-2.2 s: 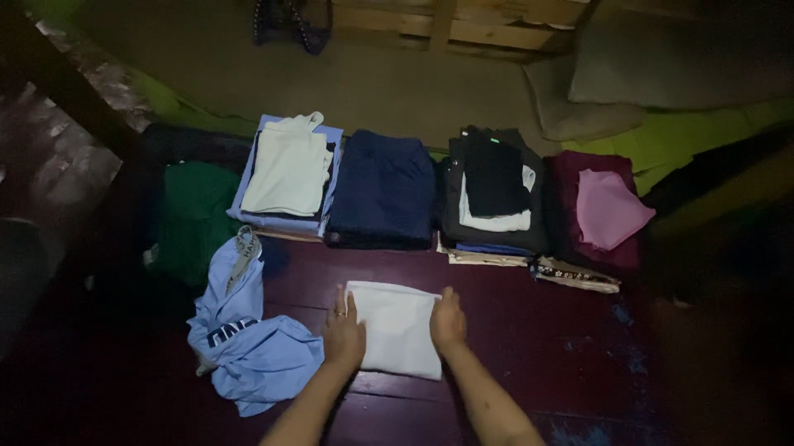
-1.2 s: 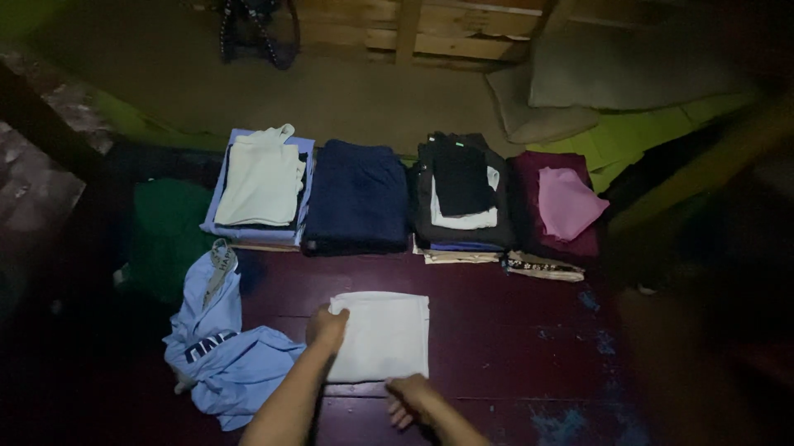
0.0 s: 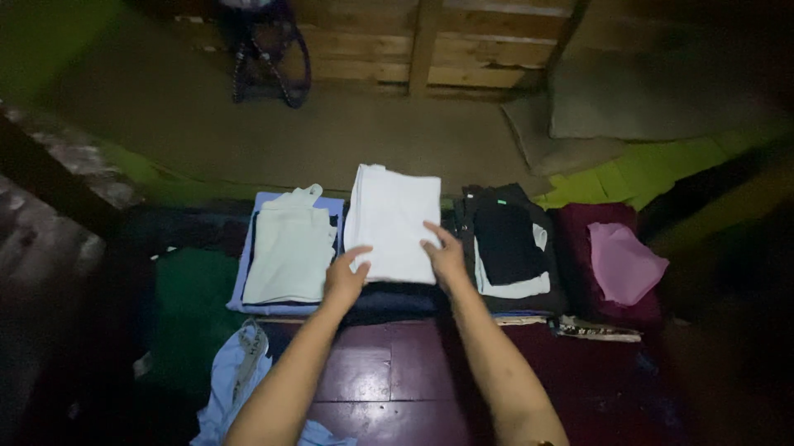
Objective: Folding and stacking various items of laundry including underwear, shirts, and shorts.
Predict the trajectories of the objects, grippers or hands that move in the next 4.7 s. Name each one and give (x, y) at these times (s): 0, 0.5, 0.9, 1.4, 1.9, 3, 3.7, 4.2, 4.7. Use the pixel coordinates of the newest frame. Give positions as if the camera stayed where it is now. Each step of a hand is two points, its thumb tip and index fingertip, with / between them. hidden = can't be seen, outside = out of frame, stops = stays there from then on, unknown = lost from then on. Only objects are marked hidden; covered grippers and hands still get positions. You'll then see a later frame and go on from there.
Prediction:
white folded garment: (395, 225) (388, 250) stops
light blue WEEKEND boxer shorts: (238, 394) (238, 394) (264, 440) (314, 433) outside (409, 433) outside (384, 373) (366, 405)
left hand: (368, 265)/(371, 250) (353, 301)/(354, 283) (272, 369)/(251, 341) (311, 378)/(298, 348) (365, 438)/(381, 407) (287, 411)/(277, 392) (250, 431)/(226, 422) (242, 434)/(237, 427) outside
right hand: (420, 242)/(425, 221) (414, 279)/(419, 260) (408, 336)/(403, 322) (382, 383)/(372, 379) (379, 397)/(356, 362) (532, 357)/(534, 345) (573, 365)/(571, 351) (539, 357)/(528, 352) outside

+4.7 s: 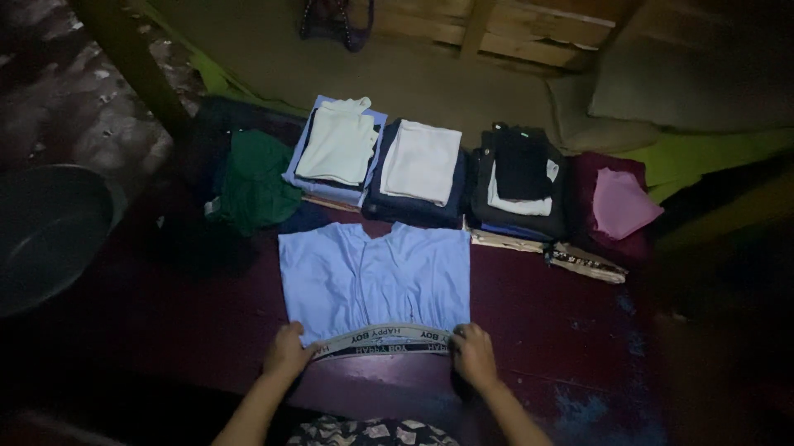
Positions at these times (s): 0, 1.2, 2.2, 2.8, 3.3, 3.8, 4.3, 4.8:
light blue WEEKEND boxer shorts: (377, 285) (376, 287) (400, 306) (431, 298) (433, 278) (431, 289) (409, 252) (404, 300)
left hand: (323, 343)/(304, 335) (307, 341)/(307, 341) (371, 298)/(375, 302) (380, 271)/(375, 249) (376, 261)/(361, 249) (363, 285)/(368, 272) (353, 279)/(359, 280) (347, 344)/(360, 327)
right hand: (460, 350)/(449, 334) (387, 339)/(385, 334) (409, 273)/(410, 276) (478, 261)/(482, 266) (502, 257)/(522, 241) (512, 286)/(508, 270) (481, 281)/(479, 268) (472, 340)/(455, 322)

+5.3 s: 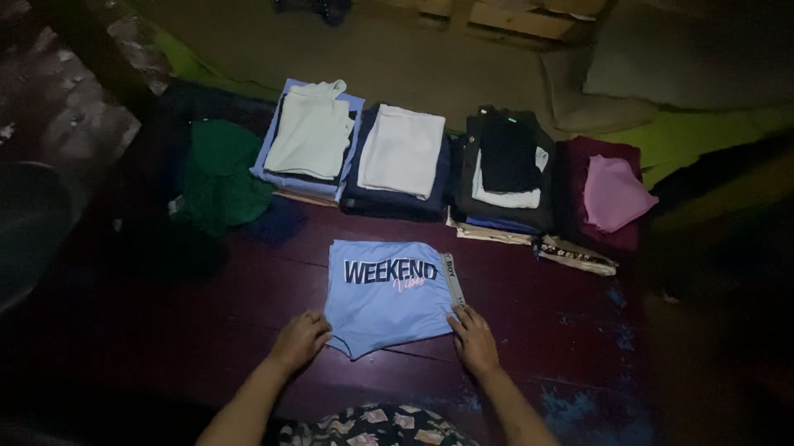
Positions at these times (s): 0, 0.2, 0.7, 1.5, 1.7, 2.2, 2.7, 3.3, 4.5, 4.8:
light blue WEEKEND boxer shorts: (391, 295) (389, 295) (389, 297) (395, 288) (394, 284) (395, 280) (365, 278) (362, 276) (380, 230) (415, 127)
left hand: (332, 335)/(331, 331) (329, 331)/(331, 325) (340, 341)/(340, 339) (350, 292)/(347, 285) (371, 300)/(372, 292) (389, 336)/(399, 301) (351, 277)/(357, 275) (342, 290)/(336, 276) (363, 230)/(357, 221) (396, 142)/(383, 127)
right hand: (456, 337)/(445, 314) (458, 337)/(444, 314) (458, 332)/(445, 316) (451, 314)/(455, 312) (451, 314)/(455, 310) (452, 300)/(466, 298) (335, 323)/(346, 290) (361, 301)/(368, 270) (407, 247)/(409, 220) (440, 163)/(447, 141)

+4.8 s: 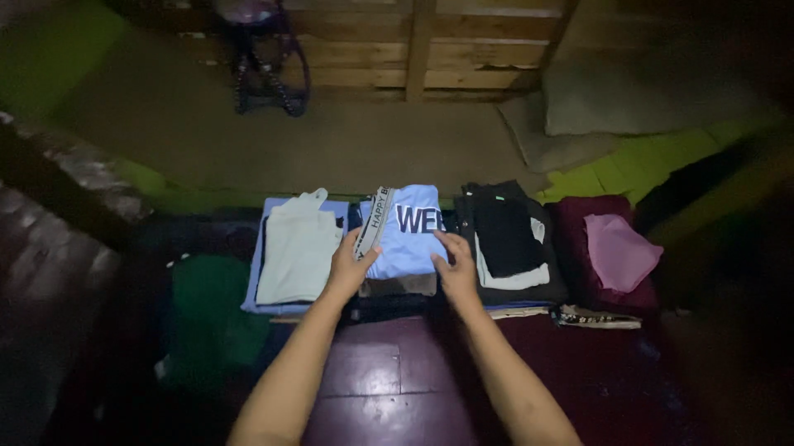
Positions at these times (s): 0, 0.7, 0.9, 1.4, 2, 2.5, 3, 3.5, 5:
light blue WEEKEND boxer shorts: (401, 232) (391, 252) (389, 251) (388, 261) stops
green boxer shorts: (213, 320) (213, 320) (213, 320) (213, 320) (218, 320) (286, 373) outside outside (340, 390)
left hand: (383, 247)/(365, 230) (369, 274)/(356, 250) (376, 283)/(374, 265) (242, 352)/(205, 335) (227, 326)/(223, 313) (274, 377)/(282, 352) (339, 445)/(352, 400) (319, 407)/(319, 391) (180, 350)/(194, 346)
right hand: (432, 255)/(435, 233) (413, 276)/(416, 254) (381, 279)/(384, 257) (375, 360)/(368, 345) (371, 414)/(362, 399) outside/(366, 373) (375, 425)/(380, 403) (349, 431)/(365, 395) (467, 302)/(451, 290)

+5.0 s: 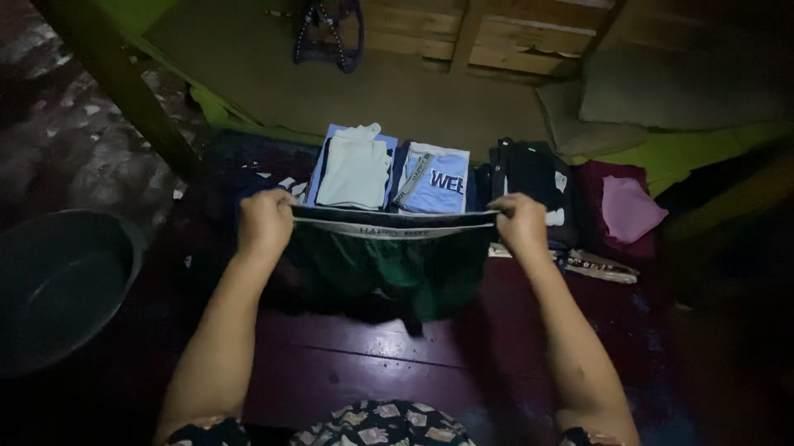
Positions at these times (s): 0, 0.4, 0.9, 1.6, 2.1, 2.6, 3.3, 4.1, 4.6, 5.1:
green boxer shorts: (391, 266) (388, 251) (391, 284) (389, 310) (388, 311) (386, 309) (386, 297) (395, 320) (401, 312) (400, 289)
left hand: (283, 206)/(294, 205) (288, 268)/(290, 269) (287, 209)/(297, 206) (326, 384)/(331, 369) (322, 371)/(325, 364) (317, 366)/(319, 351) (336, 339)/(341, 315) (393, 273)/(399, 271) (403, 274)/(394, 270) (384, 234)/(373, 231)
right hand: (500, 216)/(488, 204) (489, 259)/(484, 262) (503, 225)/(492, 215) (462, 370)/(462, 354) (404, 369)/(388, 359) (381, 380)/(381, 350) (392, 343)/(385, 322) (467, 352)/(496, 344) (485, 346)/(483, 342) (455, 299)/(459, 297)

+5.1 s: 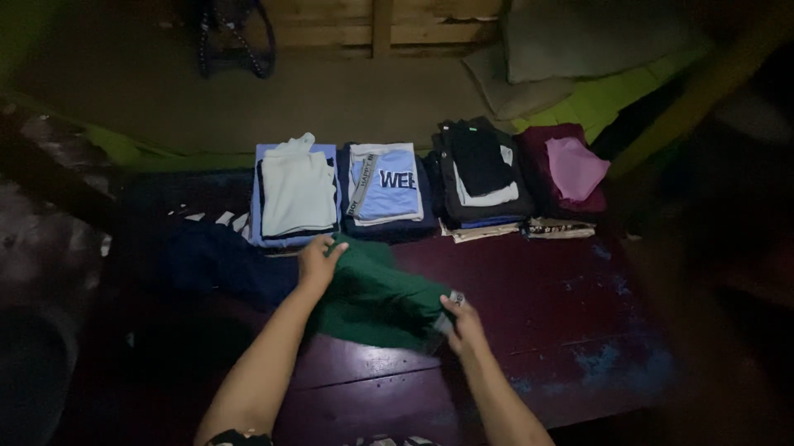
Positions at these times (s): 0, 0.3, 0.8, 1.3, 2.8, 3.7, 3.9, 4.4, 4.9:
green boxer shorts: (376, 297) (394, 294) (382, 295) (377, 328) (377, 340) (371, 329) (370, 334) (373, 336) (378, 308)
left hand: (346, 244)/(334, 243) (340, 268)/(344, 253) (315, 280)/(315, 268) (321, 387)/(337, 372) (349, 388)/(334, 365) (333, 404)/(344, 367) (328, 414)/(337, 389) (341, 397)/(351, 384) (310, 321)/(316, 315)
right hand: (434, 295)/(437, 291) (458, 287)/(489, 247) (454, 269)/(454, 254) (448, 353)/(437, 345) (336, 283)/(338, 272) (340, 370)/(328, 342) (371, 359)/(364, 339) (431, 367)/(420, 344) (440, 293)/(436, 275)

